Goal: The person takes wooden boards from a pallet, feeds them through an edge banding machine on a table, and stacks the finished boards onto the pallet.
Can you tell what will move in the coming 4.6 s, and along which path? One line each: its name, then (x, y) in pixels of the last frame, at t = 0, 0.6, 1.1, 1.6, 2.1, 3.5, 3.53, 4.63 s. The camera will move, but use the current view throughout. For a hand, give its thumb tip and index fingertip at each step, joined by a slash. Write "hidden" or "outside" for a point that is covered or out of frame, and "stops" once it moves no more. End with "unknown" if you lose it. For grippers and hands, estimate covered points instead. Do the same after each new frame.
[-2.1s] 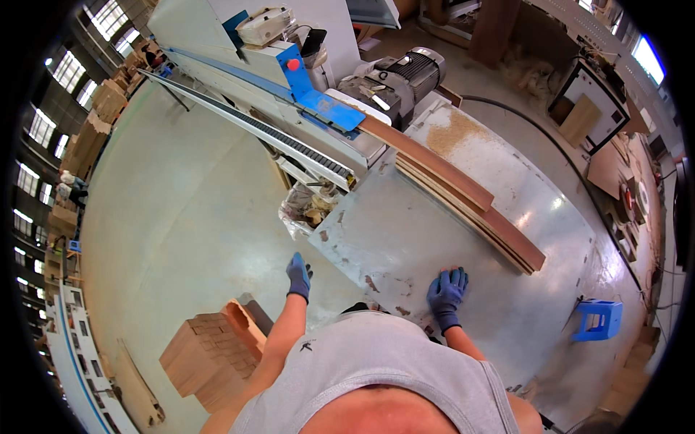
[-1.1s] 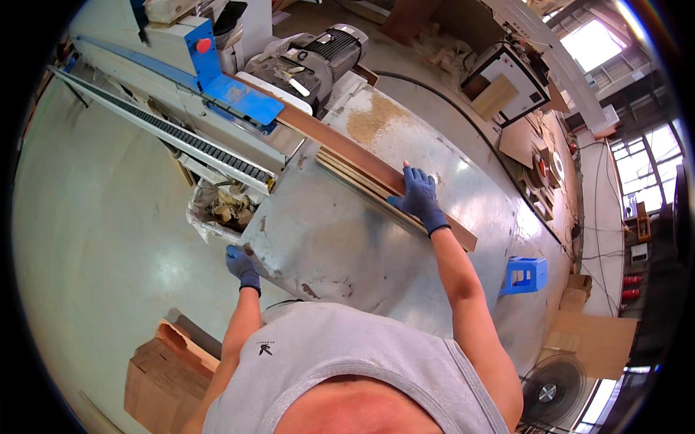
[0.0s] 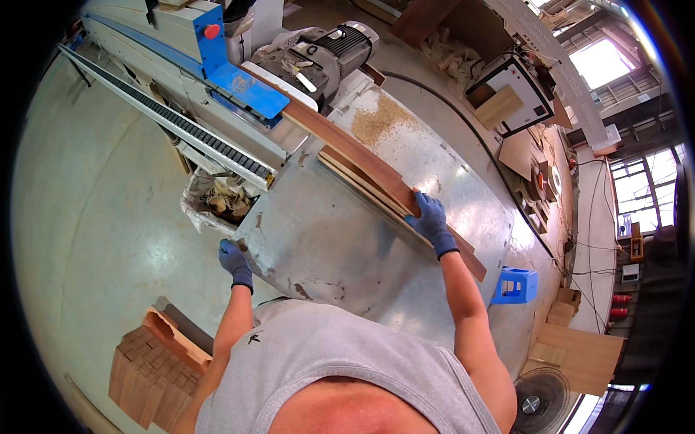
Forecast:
stack of long wooden boards: (397, 208) (397, 208) (397, 208) (397, 208) (397, 200) (363, 307) (364, 310) (371, 286)
long brown wooden board: (320, 125) (341, 141) (360, 157) (407, 196) (400, 189) hidden hidden hidden
left hand: (224, 239)/(233, 242) (223, 239)/(233, 243) (222, 240)/(231, 246) (227, 238)/(237, 245) (222, 240)/(233, 246) (267, 315)/(275, 304) (266, 316)/(274, 307) (302, 236)/(308, 236)
right hand: (409, 217)/(417, 188) (396, 202)/(410, 171) (424, 226)/(432, 205) (448, 252)/(457, 230) (429, 231)/(436, 216) (382, 330)/(362, 304) (382, 331)/(362, 306) (388, 311)/(389, 281)

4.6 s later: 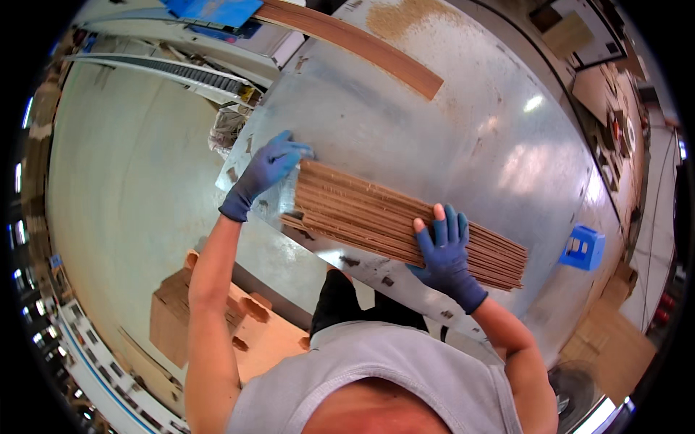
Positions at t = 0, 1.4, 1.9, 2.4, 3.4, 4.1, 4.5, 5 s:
stack of long wooden boards: (404, 225) (418, 234) (427, 236) (424, 234) (373, 235) (246, 251) (188, 312) (211, 350)
left hand: (297, 154)/(308, 155) (308, 192)/(325, 167) (331, 201)/(327, 167) (399, 217)/(394, 190) (284, 256)/(262, 256) (217, 302)/(221, 276) (192, 344)/(186, 323) (213, 363)/(211, 355)
right hand: (415, 262)/(419, 221) (431, 268)/(441, 226) (432, 268)/(437, 230) (431, 266)/(436, 229) (399, 271)/(394, 241) (273, 294)/(242, 271) (193, 342)/(177, 317) (201, 365)/(201, 358)

